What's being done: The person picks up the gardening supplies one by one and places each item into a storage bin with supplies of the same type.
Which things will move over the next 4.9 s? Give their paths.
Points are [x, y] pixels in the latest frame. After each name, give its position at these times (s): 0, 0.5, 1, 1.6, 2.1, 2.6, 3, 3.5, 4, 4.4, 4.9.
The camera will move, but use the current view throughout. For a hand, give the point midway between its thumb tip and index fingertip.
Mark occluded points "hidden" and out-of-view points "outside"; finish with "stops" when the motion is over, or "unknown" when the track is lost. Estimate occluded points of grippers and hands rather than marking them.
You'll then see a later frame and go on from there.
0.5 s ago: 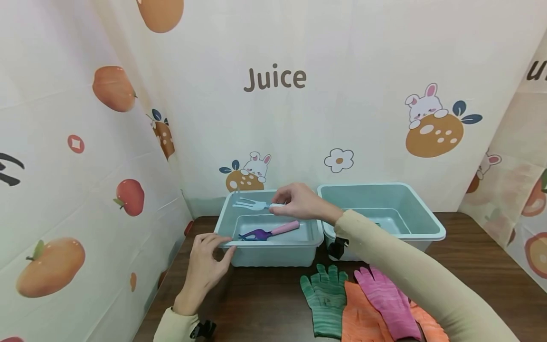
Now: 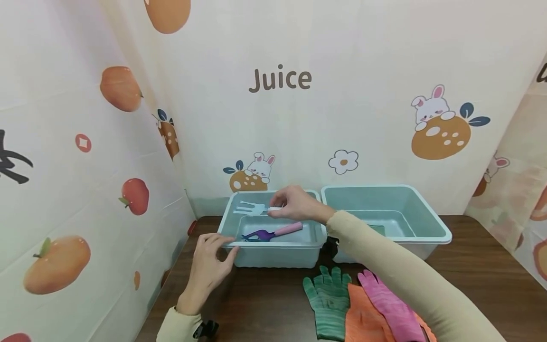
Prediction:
light blue garden hand fork: [267, 210] [266, 213] [267, 217] [267, 228] [273, 234] stops
right hand: [269, 215] [269, 217] [270, 220] [271, 227] [273, 221] [278, 218] [285, 211] [298, 213] [316, 216] [325, 220] [339, 228]

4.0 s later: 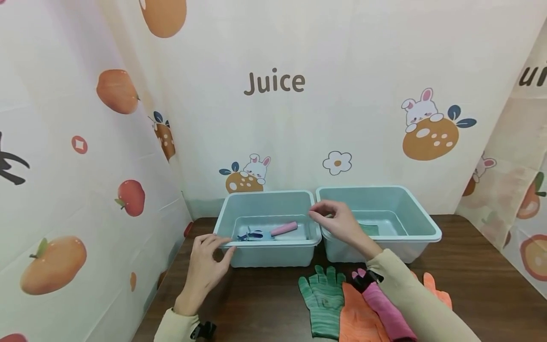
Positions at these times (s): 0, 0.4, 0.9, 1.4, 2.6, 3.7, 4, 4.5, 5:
left hand: [233, 247] [233, 247] [232, 247] [237, 244] [284, 244] [312, 243] [318, 242] [328, 243] [334, 242]
right hand: [310, 215] [319, 219] [332, 227] [347, 239] [371, 257] [397, 282] [403, 287] [414, 293] [422, 300]

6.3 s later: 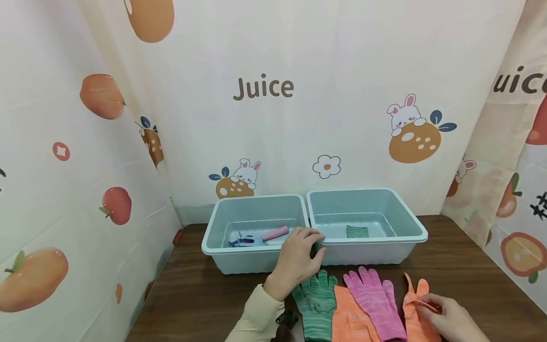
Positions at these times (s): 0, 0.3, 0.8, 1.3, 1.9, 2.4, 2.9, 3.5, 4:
orange gardening glove: [420, 314] [419, 312] [422, 305] [422, 301] [423, 298] [430, 289] [441, 282] [440, 269] [440, 255]
right hand: [419, 311] [420, 306] [427, 305] [432, 304] [440, 299] [445, 282] [455, 274] [457, 262] [458, 248]

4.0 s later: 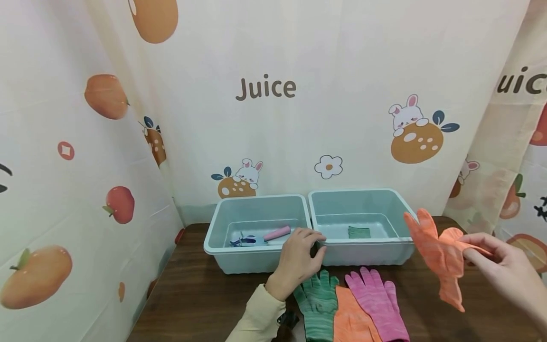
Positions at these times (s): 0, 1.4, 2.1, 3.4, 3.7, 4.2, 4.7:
orange gardening glove: [443, 256] [420, 211] [399, 193] [384, 204] [379, 206] [373, 211] [363, 209]
right hand: [460, 248] [438, 200] [414, 180] [395, 194] [391, 195] [381, 200] [374, 205]

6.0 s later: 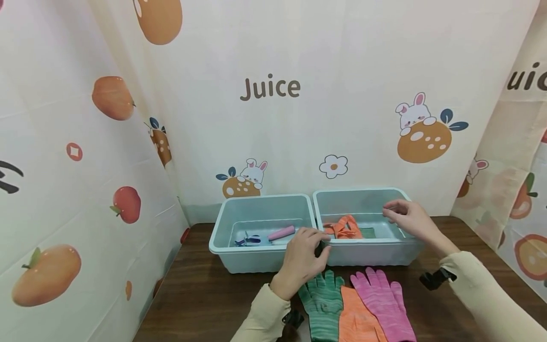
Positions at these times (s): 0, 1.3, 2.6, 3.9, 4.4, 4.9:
right hand: [385, 211] [395, 229] [382, 284] [380, 306] [386, 303] [389, 297]

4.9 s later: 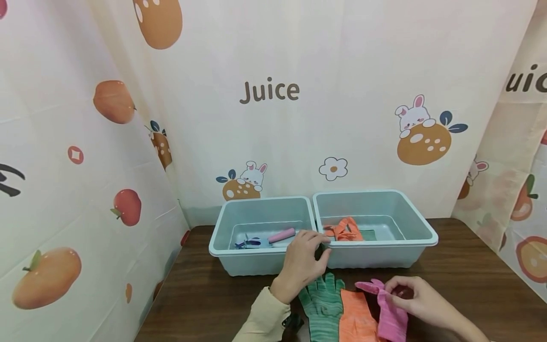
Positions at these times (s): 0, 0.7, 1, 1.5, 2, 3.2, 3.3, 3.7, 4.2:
pink gardening glove: [389, 307] [390, 303] [391, 300] [392, 296] [392, 287] [388, 268] [387, 266] [385, 256] [385, 246]
right hand: [389, 299] [391, 293] [393, 289] [395, 284] [397, 277] [396, 258] [395, 257] [398, 247] [397, 238]

